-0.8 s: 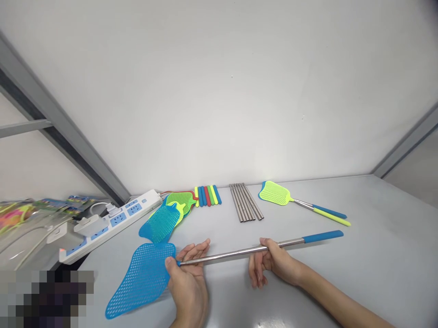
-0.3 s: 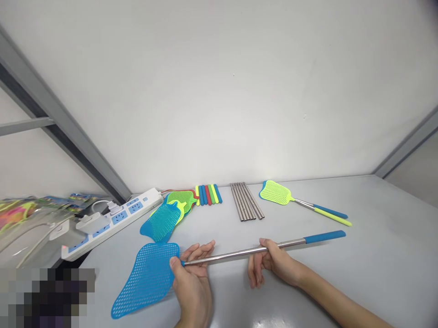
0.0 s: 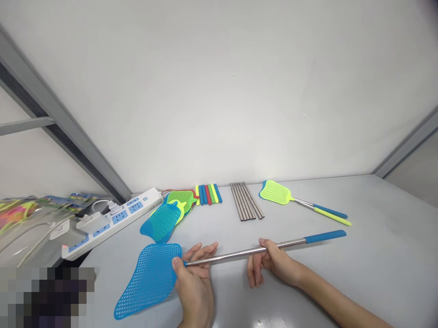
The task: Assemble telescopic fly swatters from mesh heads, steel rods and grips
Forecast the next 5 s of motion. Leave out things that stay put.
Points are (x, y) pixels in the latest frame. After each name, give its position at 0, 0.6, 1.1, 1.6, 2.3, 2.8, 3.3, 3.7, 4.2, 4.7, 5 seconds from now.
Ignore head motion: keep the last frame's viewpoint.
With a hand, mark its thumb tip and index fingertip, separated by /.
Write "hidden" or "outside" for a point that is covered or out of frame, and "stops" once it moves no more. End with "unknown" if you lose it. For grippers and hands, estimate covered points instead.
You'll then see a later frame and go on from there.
blue telescopic fly swatter: (227, 255) (231, 257) (232, 258) (232, 259) (234, 262) (234, 263) (235, 264) (235, 265) (237, 266) (235, 261) (235, 251)
left hand: (180, 258)/(198, 247) (184, 260)/(201, 248) (186, 258)/(205, 251) (186, 258)/(207, 252) (189, 261)/(210, 257) (190, 262)/(212, 259) (192, 261)/(215, 259) (195, 260)/(216, 259) (198, 260)/(217, 259) (199, 249)/(219, 252) (204, 244)/(219, 243)
right hand: (259, 240)/(261, 283) (258, 241)/(259, 286) (256, 243)/(256, 287) (255, 245)/(253, 291) (253, 245)/(251, 295) (251, 247)/(250, 301) (250, 247)/(250, 303) (250, 247)/(251, 304) (251, 245)/(247, 311) (251, 245)/(239, 298) (256, 236)/(239, 256)

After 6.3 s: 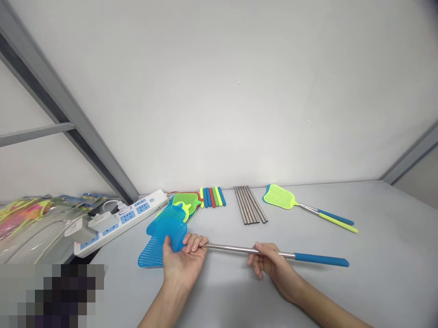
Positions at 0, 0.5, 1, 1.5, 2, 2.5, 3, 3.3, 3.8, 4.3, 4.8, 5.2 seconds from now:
blue telescopic fly swatter: (237, 249) (239, 247) (239, 244) (241, 243) (240, 240) (248, 234) (253, 225) (254, 223) (258, 222) (263, 224) stops
left hand: (176, 236)/(181, 246) (179, 235)/(196, 227) (188, 232)/(203, 226) (190, 231)/(208, 227) (198, 231)/(206, 229) (200, 232)/(205, 225) (199, 233)/(202, 230) (203, 236)/(204, 232) (212, 234)/(217, 229) (219, 238)/(224, 238) (226, 239)/(229, 254) (225, 238)/(231, 247)
right hand: (259, 241)/(249, 265) (261, 239)/(256, 262) (264, 237)/(262, 258) (268, 235)/(263, 253) (270, 232)/(267, 244) (277, 227)/(274, 239) (283, 217)/(284, 228) (286, 214)/(284, 224) (290, 212)/(287, 221) (295, 212)/(292, 222) stops

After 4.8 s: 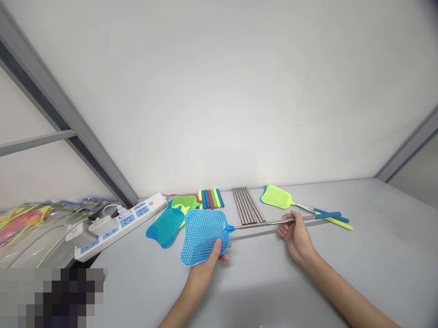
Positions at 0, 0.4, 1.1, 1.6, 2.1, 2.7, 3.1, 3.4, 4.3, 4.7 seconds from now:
blue telescopic fly swatter: (261, 224) (261, 224) (261, 224) (260, 223) (259, 223) (264, 220) (266, 224) (266, 225) (265, 229) (262, 236)
left hand: (223, 239)/(226, 253) (222, 238)/(228, 247) (221, 238)/(228, 248) (218, 237)/(227, 247) (219, 235)/(227, 245) (209, 232)/(213, 229) (197, 224)/(196, 214) (202, 226)/(211, 222) (196, 224)/(190, 213) (234, 259)/(239, 245)

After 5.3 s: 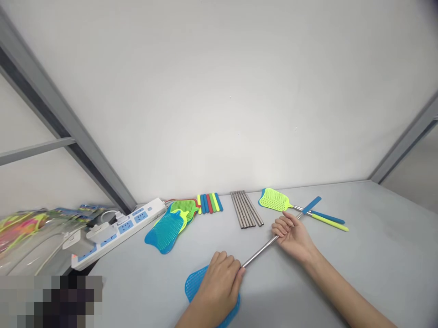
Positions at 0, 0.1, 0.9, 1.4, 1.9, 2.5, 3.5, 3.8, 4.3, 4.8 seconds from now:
blue telescopic fly swatter: (260, 251) (261, 252) (245, 244) (236, 238) (235, 235) (234, 237) (229, 239) (229, 241) (228, 244) (227, 248)
left hand: (242, 269)/(240, 281) (242, 270)/(240, 284) (229, 263)/(228, 277) (225, 264)/(228, 278) (224, 261)/(227, 275) (223, 259)/(225, 276) (220, 257)/(221, 272) stops
right hand: (283, 213)/(292, 224) (283, 216)/(294, 229) (268, 205)/(279, 220) (248, 187)/(261, 199) (252, 184)/(264, 198) (248, 189)/(259, 203) (242, 199)/(252, 215) (242, 203)/(251, 219) (238, 209)/(247, 227) (237, 215)/(245, 233)

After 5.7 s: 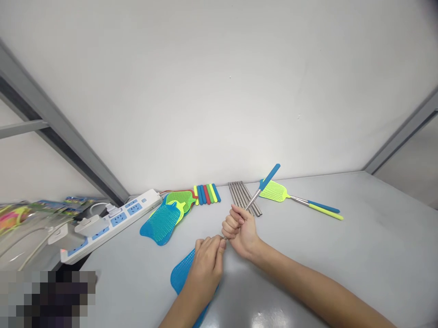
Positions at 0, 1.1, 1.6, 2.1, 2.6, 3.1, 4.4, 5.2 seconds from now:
blue telescopic fly swatter: (227, 236) (256, 210) (250, 211) (244, 217) (242, 218) (243, 211) (254, 213) (259, 211)
left hand: (223, 245)/(224, 257) (214, 238)/(225, 235) (214, 239)/(212, 230) (218, 240)/(219, 239) (221, 239)/(223, 240) (219, 238)/(220, 234) (210, 233)/(210, 228) (199, 230)/(206, 222)
right hand: (233, 207)/(242, 224) (279, 164)/(280, 170) (273, 168)/(278, 184) (265, 173)/(269, 189) (260, 177)/(264, 192) (261, 171)/(266, 185) (309, 156)/(314, 164) (314, 156)/(318, 167)

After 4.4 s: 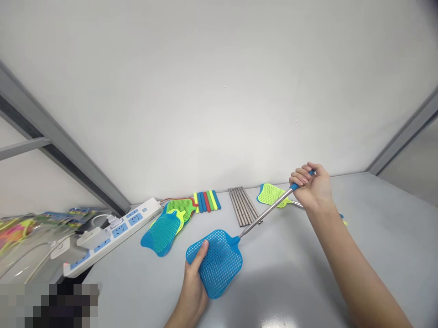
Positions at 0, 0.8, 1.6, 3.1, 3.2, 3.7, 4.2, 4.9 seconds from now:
blue telescopic fly swatter: (254, 223) (259, 221) (253, 229) (248, 229) (248, 229) (247, 229) (244, 230) (231, 236)
left hand: (210, 245)/(210, 238) (198, 241)/(206, 232) (237, 275)/(232, 234) (228, 275)/(235, 243) (228, 275)/(235, 243) (227, 274)/(236, 242) (226, 272)/(234, 242) (223, 251)/(224, 254)
right hand: (308, 163)/(313, 172) (314, 162)/(318, 173) (299, 167)/(304, 176) (290, 168)/(295, 173) (289, 168)/(294, 173) (290, 171)/(295, 175) (288, 174)/(292, 179) (273, 181)/(276, 185)

